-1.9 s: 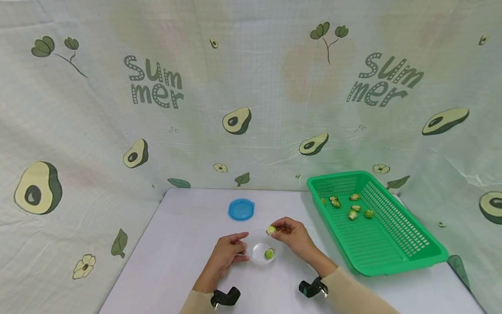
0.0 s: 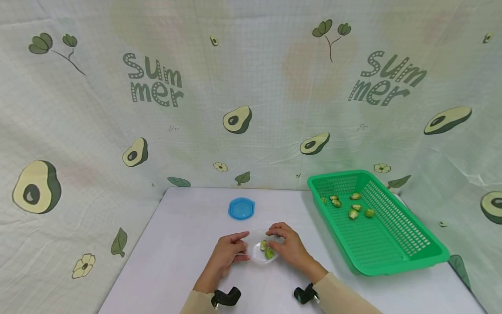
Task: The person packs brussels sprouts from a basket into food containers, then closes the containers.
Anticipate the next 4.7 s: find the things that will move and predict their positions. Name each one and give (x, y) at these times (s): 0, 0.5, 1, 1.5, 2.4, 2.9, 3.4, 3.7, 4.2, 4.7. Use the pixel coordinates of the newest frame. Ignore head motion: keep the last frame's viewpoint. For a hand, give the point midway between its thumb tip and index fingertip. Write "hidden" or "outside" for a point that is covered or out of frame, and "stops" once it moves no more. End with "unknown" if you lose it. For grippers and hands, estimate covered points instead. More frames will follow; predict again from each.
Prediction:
right hand: (268, 243) (267, 241) (271, 235) (275, 229) (315, 203) (347, 193) (351, 196) (351, 200) (353, 210) (359, 216)

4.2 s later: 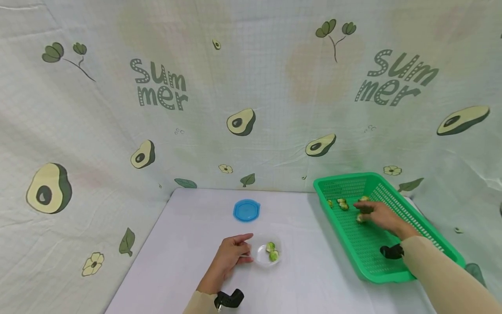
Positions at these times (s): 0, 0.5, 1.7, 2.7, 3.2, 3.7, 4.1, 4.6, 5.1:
brussels sprout: (361, 218) (364, 222) (357, 211) (351, 198) (342, 197) (323, 201) (305, 209) (279, 227) (268, 234)
right hand: (361, 214) (367, 220) (362, 213) (358, 199) (349, 198) (329, 203) (311, 213) (284, 230) (271, 238)

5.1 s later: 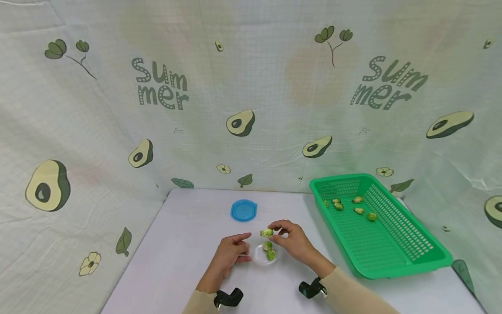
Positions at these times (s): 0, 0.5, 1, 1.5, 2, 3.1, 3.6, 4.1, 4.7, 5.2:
brussels sprout: (267, 233) (264, 236) (260, 240) (258, 243) (257, 248) stops
right hand: (270, 237) (267, 239) (261, 245) (260, 247) (261, 243) (265, 234) (276, 222) (306, 204) (351, 186) (362, 195)

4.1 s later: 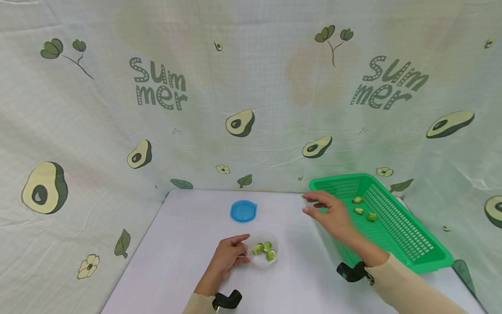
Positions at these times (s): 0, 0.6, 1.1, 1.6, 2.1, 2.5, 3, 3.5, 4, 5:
brussels sprout: (372, 217) (372, 217) (372, 217) (369, 217) (367, 216) (367, 217) (364, 217) (360, 218) (358, 216) (350, 217)
right hand: (306, 205) (352, 187) (362, 196) (365, 209) (365, 210) (367, 206) (362, 215) (365, 212) (359, 218) (354, 221)

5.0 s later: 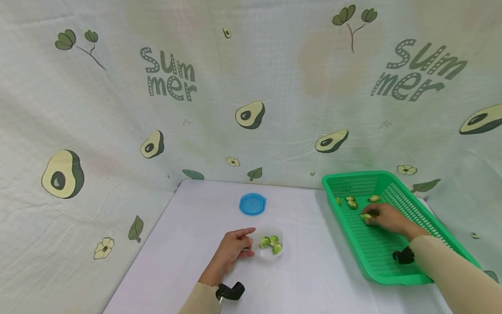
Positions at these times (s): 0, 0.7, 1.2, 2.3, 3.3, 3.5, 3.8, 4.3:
brussels sprout: (366, 217) (364, 218) (363, 210) (364, 199) (342, 200) (336, 202) (327, 204) (310, 212)
right hand: (370, 221) (369, 221) (369, 213) (370, 201) (349, 202) (342, 204) (333, 207) (315, 215)

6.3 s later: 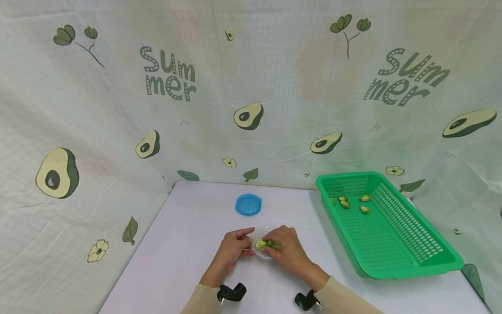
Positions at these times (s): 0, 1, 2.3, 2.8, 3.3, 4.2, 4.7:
right hand: (263, 250) (263, 249) (270, 233) (287, 215) (321, 190) (348, 185) (348, 195)

